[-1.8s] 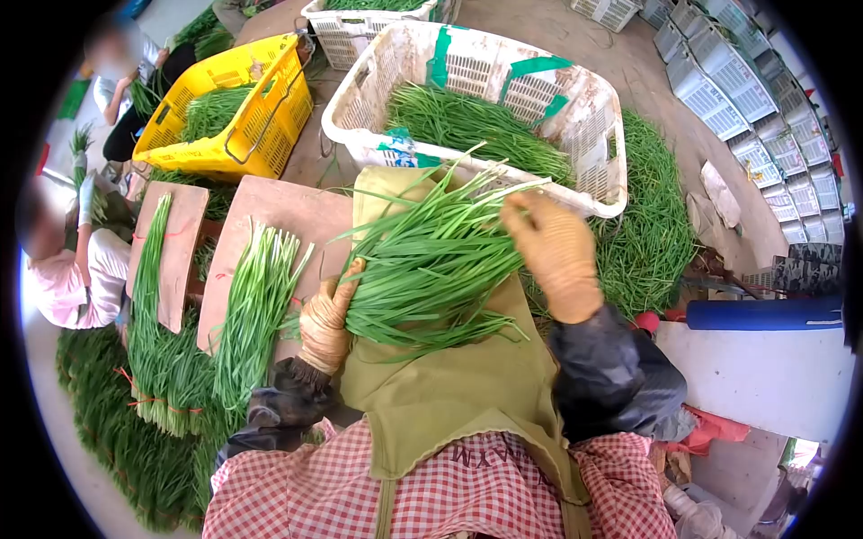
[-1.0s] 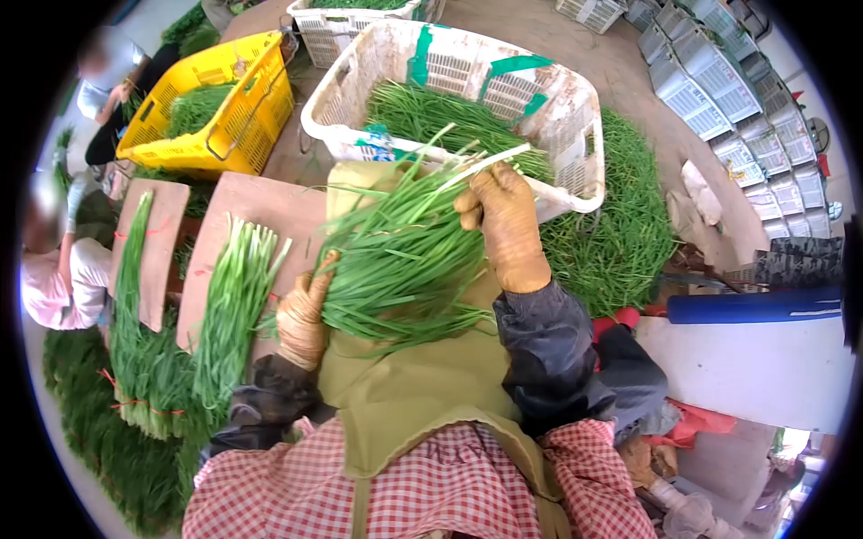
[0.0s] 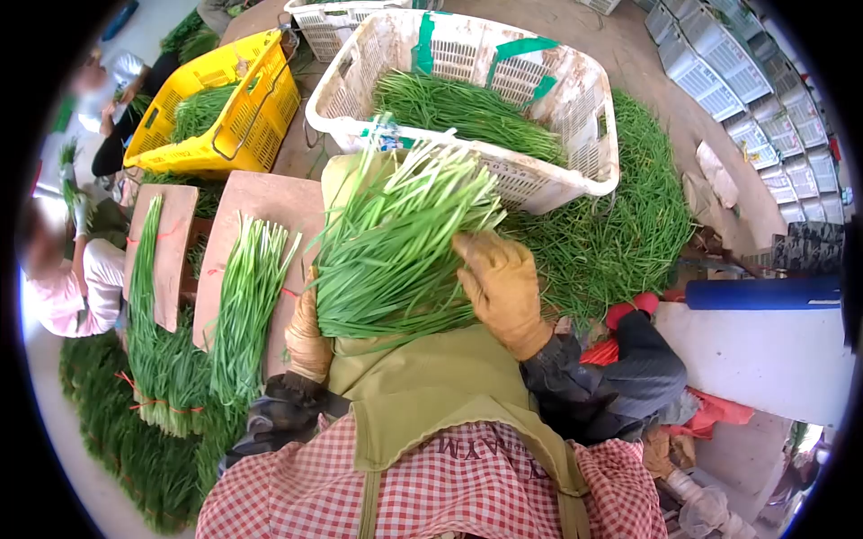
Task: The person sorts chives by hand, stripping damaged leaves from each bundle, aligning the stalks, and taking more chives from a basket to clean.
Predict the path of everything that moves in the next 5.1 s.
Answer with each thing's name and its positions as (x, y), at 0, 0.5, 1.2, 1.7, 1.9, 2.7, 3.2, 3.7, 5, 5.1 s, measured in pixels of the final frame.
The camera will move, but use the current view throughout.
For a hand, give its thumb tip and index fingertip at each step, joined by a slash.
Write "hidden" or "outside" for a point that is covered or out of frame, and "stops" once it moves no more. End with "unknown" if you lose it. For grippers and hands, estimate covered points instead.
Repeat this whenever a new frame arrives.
bunch of green chives: (395, 253) (401, 248) (406, 250) (406, 254) (401, 261) (606, 172) (686, 201) (501, 305) (482, 292) (487, 303)
left hand: (327, 307)/(314, 269) (335, 310)/(318, 271) (331, 311)/(322, 272) (333, 311)/(328, 272) (333, 311)/(334, 271) (625, 86)/(630, 90) (636, 213)/(604, 233) (387, 370)/(360, 341) (340, 260)/(343, 251) (337, 189)/(345, 161)
right hand: (466, 268)/(461, 231) (546, 225)/(546, 217) (565, 206)/(573, 200) (591, 139)/(574, 128) (447, 180)/(442, 176) (539, 263)/(536, 269) (537, 209)/(519, 197) (589, 233)/(555, 211) (575, 181)/(526, 158) (597, 185)/(548, 157)

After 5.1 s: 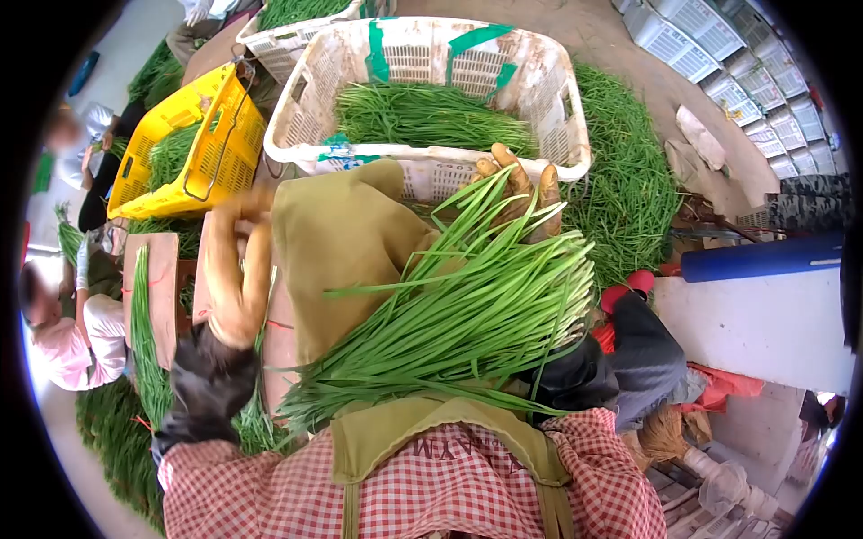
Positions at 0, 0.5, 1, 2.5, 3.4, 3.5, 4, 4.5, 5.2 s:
bunch of green chives: (452, 317) (502, 338) (471, 315) (457, 299) (442, 302) (442, 300) (448, 295) (449, 313) (439, 302)
left hand: (273, 236)/(276, 207) (459, 333)/(484, 343) (423, 296)/(455, 309) (421, 304)/(453, 286) (414, 279)/(436, 246) (410, 275)/(434, 247) (413, 277)/(433, 243) (434, 297)/(451, 256) (412, 277)/(431, 251)
right hand: (554, 175)/(496, 155) (589, 190)/(576, 180) (682, 263)/(676, 266) (618, 232)/(623, 228) (514, 252)/(525, 241) (526, 248)/(533, 242) (546, 208)/(555, 200) (499, 274)/(511, 231) (497, 249)/(504, 245)

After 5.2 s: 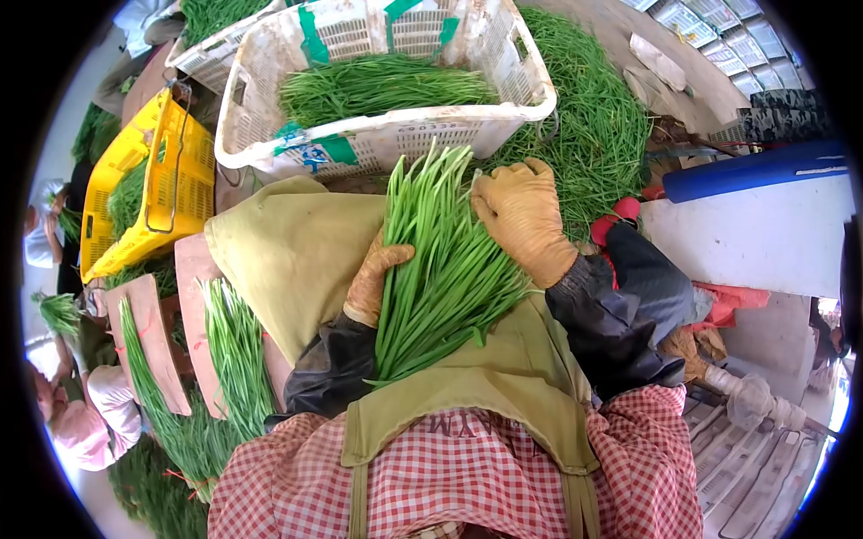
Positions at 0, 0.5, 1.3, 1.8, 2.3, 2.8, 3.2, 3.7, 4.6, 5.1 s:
bunch of green chives: (436, 269) (441, 268) (437, 271) (435, 272) (460, 275) (503, 283) (475, 280) (462, 274) (459, 278) (451, 273)
left hand: (402, 250)/(414, 218) (399, 233)/(423, 219) (401, 237)/(413, 213) (410, 238)/(422, 217) (420, 237)/(453, 249) (474, 277)/(481, 273) (453, 198)/(492, 226) (437, 202)/(491, 220) (439, 210)/(497, 235) (413, 207)/(466, 215)
right hand: (484, 201)/(490, 195) (482, 161)/(490, 137) (456, 202)/(457, 174) (450, 204)/(446, 196) (592, 182)/(597, 185) (589, 187)/(520, 168) (565, 149)/(504, 142) (611, 193)/(574, 191) (593, 219)/(595, 218) (606, 217)/(607, 220)

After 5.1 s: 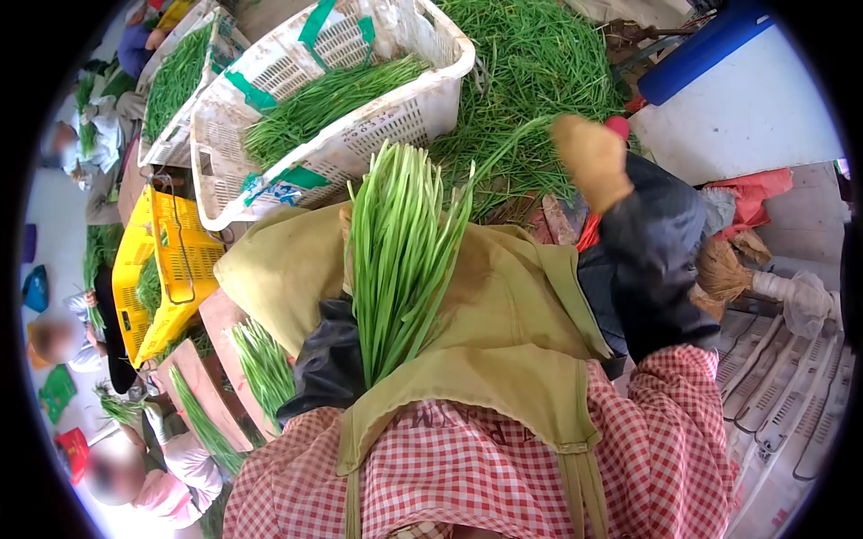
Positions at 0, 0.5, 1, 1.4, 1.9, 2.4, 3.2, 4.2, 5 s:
bunch of green chives: (401, 256) (404, 252) (405, 249) (402, 256) (401, 256) (397, 256) (420, 270) (429, 288) (424, 275)
left hand: (342, 209)/(395, 196) (342, 207)/(395, 196) (343, 204)/(396, 193) (337, 205)/(390, 192) (337, 208)/(388, 194) (337, 210)/(386, 194) (393, 216)/(445, 217) (419, 241)/(461, 249) (389, 228)/(410, 233)
right hand: (561, 142)/(565, 144) (444, 190)/(446, 199) (492, 146)/(475, 157) (514, 113)/(499, 114) (465, 182)/(453, 190) (535, 164)/(470, 186) (465, 148)/(423, 147) (478, 189)/(441, 166) (496, 248)/(475, 244)

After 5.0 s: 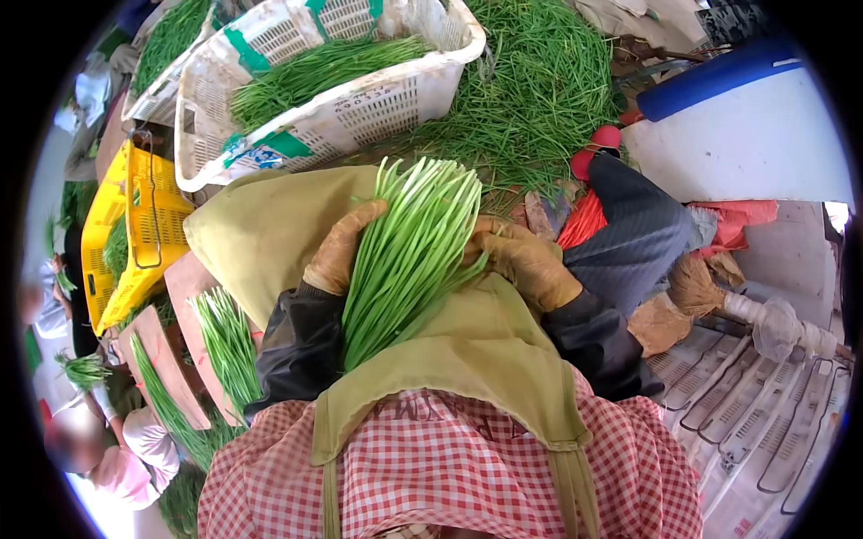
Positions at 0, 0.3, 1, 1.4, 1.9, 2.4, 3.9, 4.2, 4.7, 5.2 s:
bunch of green chives: (409, 256) (413, 263) (429, 275) (426, 278) (392, 248) (399, 246) (397, 267) (403, 269) hidden (301, 82)
left hand: (377, 203)/(398, 210) (402, 220)/(420, 216) (448, 247)/(455, 246) (431, 245)/(449, 254) (336, 206)/(422, 205) (358, 228)/(425, 221) (402, 247)/(448, 253) (405, 231)/(437, 240) (205, 71)/(329, 38) (323, 141)/(363, 126)
right hand: (486, 236)/(463, 229) (507, 188)/(470, 193) (450, 158)/(445, 158) (415, 168)/(417, 178) (515, 117)/(462, 127) (505, 177)/(426, 178) (433, 163)/(383, 143) (438, 157)/(423, 154) outside (350, 89)/(327, 131)

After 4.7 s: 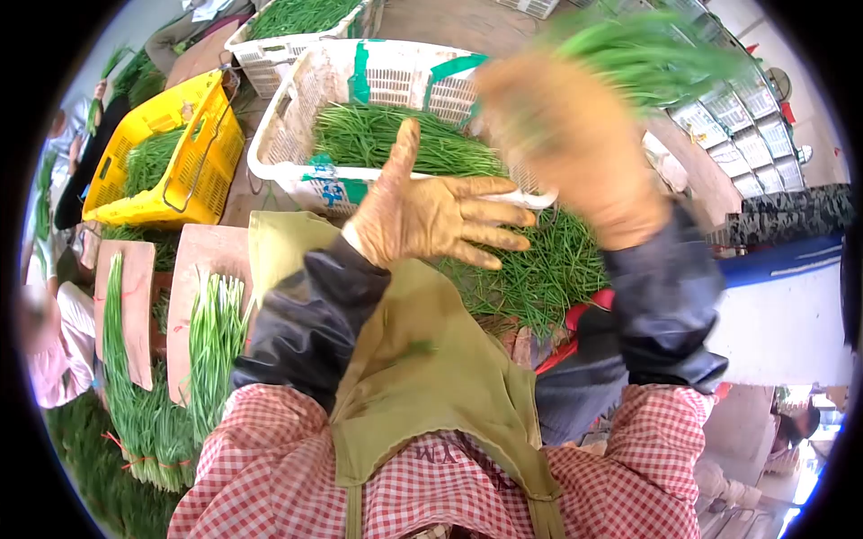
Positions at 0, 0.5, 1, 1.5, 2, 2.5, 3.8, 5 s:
bunch of green chives: (620, 67) (423, 164) (420, 187) (419, 194) (424, 188) (431, 189) (332, 278) (341, 273)
left hand: (400, 124)/(502, 179) (415, 225)/(447, 229) (448, 258)/(461, 262) (439, 245)/(457, 246) (441, 246)/(452, 251) (453, 261)/(458, 260) (281, 397)/(291, 403) (282, 393)/(294, 401)
right hand: (510, 136)/(500, 104) (461, 200)/(425, 221) (494, 204)/(474, 207) (454, 231)/(453, 237) (469, 241)/(464, 248) (451, 220)/(440, 220) (435, 246)/(438, 253) (476, 182)/(475, 178)

